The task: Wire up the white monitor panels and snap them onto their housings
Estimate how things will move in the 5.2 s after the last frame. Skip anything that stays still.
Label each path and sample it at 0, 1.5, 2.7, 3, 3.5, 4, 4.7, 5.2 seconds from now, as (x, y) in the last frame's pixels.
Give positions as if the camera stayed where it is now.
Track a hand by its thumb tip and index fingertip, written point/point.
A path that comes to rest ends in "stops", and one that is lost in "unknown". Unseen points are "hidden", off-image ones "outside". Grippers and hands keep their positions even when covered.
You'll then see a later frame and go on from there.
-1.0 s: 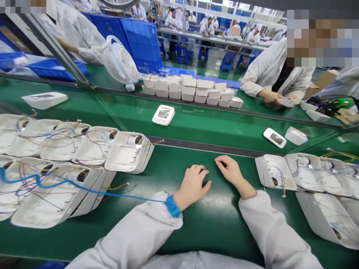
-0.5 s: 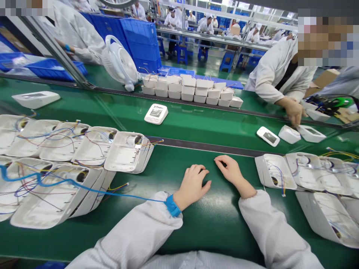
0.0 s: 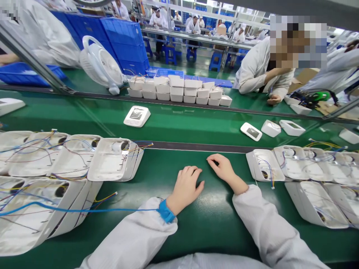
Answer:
white monitor panel with screen: (251, 132) (251, 132) (174, 166) (177, 166) (167, 162) (197, 191) (197, 185) (202, 186)
white housing with wires: (271, 129) (271, 129) (271, 129) (234, 125) (215, 138) (214, 198) stops
left hand: (202, 181)/(203, 171) (200, 175)/(202, 174) (184, 159)/(193, 155) (190, 162)/(195, 157) (177, 156)/(178, 149) (196, 186)/(200, 170) (196, 188)/(199, 172) (196, 190)/(204, 175)
right hand: (209, 160)/(207, 161) (218, 144)/(219, 147) (206, 152)/(204, 145) (228, 131)/(237, 124) (233, 144)/(226, 149) (223, 174)/(220, 172) (208, 176)/(203, 174) (209, 175)/(205, 175)

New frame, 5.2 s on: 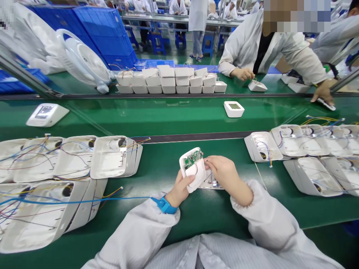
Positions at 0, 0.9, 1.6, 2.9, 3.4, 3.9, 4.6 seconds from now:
white monitor panel with screen: (192, 168) (197, 171) (197, 170) (197, 171) (198, 170) (201, 161) (194, 161)
left hand: (196, 176)/(202, 162) (201, 181)/(201, 164) (200, 180)/(204, 168) (199, 180)/(203, 167) (200, 180)/(205, 168) (205, 181)/(200, 150) (200, 179)/(197, 152)
right hand: (208, 162)/(204, 162) (205, 168)/(207, 173) (205, 167)/(207, 171) (205, 166)/(205, 151) (205, 166)/(207, 151) (202, 173)/(199, 172) (203, 164)/(205, 164)

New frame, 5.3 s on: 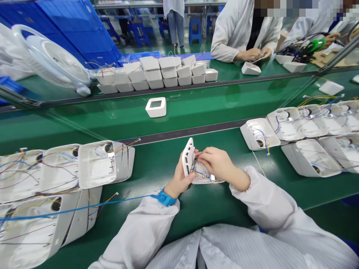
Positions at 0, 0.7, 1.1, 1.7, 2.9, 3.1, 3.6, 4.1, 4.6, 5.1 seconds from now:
white monitor panel with screen: (188, 157) (191, 157) (194, 157) (193, 156) (195, 158) (194, 157) (197, 159) (209, 168) (212, 173) (203, 167)
white housing with wires: (206, 173) (206, 173) (206, 173) (206, 173) (206, 173) (206, 173) (206, 173) (214, 174) (213, 175) (202, 162)
left hand: (194, 175)/(193, 151) (196, 172)/(197, 151) (198, 172)/(199, 152) (198, 173)/(197, 151) (199, 176)/(198, 151) (198, 174)/(198, 151) (204, 176)/(196, 149) (205, 182)/(213, 158) (211, 192)/(213, 159) (202, 167)/(197, 151)
right hand: (199, 159)/(197, 159) (201, 160)/(199, 162) (200, 159)/(201, 162) (204, 176)/(207, 178) (210, 187)/(207, 184) (202, 180)/(206, 179) (203, 164)/(202, 163) (210, 162)/(203, 161) (201, 153)/(198, 151) (203, 151)/(203, 144)

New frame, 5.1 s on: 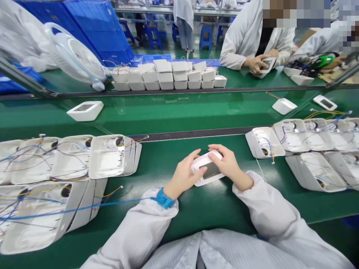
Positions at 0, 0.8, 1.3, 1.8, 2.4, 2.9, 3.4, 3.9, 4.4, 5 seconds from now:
white monitor panel with screen: (208, 169) (176, 183) (174, 177) (176, 157) (157, 178) (187, 164) (198, 129) (126, 106) stops
white housing with wires: (208, 164) (196, 169) (189, 164) (184, 158) (170, 167) (188, 157) (201, 132) (130, 110) stops
left hand: (206, 169)/(202, 153) (204, 167)/(207, 161) (197, 160)/(200, 155) (185, 154)/(188, 147) (206, 170)/(193, 154) (200, 163)/(189, 144) (202, 164)/(202, 156) (202, 166)/(203, 162) (200, 168)/(203, 152) (200, 167)/(199, 157)
right hand: (209, 154)/(208, 147) (210, 154)/(210, 154) (208, 153)/(207, 147) (205, 160)/(203, 153) (203, 166)/(200, 156) (206, 161)/(204, 149) (218, 130)/(214, 133) (201, 143)/(198, 143) stops

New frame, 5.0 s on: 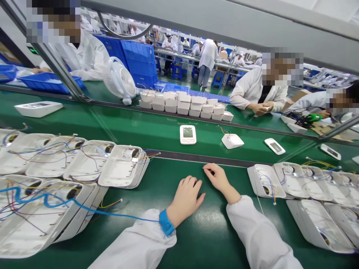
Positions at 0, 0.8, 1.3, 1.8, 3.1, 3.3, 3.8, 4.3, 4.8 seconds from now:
white housing with wires: (232, 140) (232, 140) (232, 140) (215, 140) (209, 191) (208, 192) (208, 196) stops
white monitor panel with screen: (274, 146) (274, 146) (274, 146) (274, 146) (274, 146) (233, 141) (197, 179) (199, 179) (195, 180)
left hand: (203, 194)/(203, 183) (202, 192)/(204, 180) (201, 193)/(202, 186) (200, 189)/(202, 184) (200, 181)/(203, 178) (201, 181)/(202, 178) (196, 185)/(199, 177) (197, 186)/(207, 176) (197, 184)/(203, 175)
right hand: (206, 169)/(203, 169) (206, 169)/(203, 169) (210, 152)/(213, 143) (214, 147)/(215, 146) (236, 140)/(240, 143) (233, 143)/(238, 141) (208, 187)/(204, 175) (223, 221)/(222, 216) (205, 182)/(201, 183)

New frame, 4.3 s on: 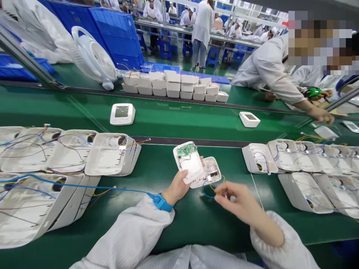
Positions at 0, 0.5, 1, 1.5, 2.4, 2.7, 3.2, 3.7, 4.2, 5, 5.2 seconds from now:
white monitor panel with screen: (188, 161) (173, 163) (176, 164) (178, 165) (181, 165) (182, 165) (179, 168) (180, 168) (187, 163) (175, 164) (173, 164)
left hand: (188, 168)/(199, 158) (188, 167)/(195, 158) (193, 171)/(194, 157) (193, 172)/(197, 159) (194, 172)/(198, 164) (195, 172)/(198, 165) (195, 174)/(199, 167) (194, 174)/(199, 167) (203, 181)/(197, 154) (193, 181)/(189, 152) (191, 181)/(188, 152)
right hand: (215, 198)/(214, 193) (196, 164)/(193, 165) (198, 161)/(196, 164) (203, 157)/(204, 161) (197, 163)/(198, 167) (198, 163)/(199, 166) (197, 163)/(197, 148) (196, 162)/(197, 149) (194, 172)/(191, 176) (199, 172)/(199, 174) (197, 170)/(196, 170)

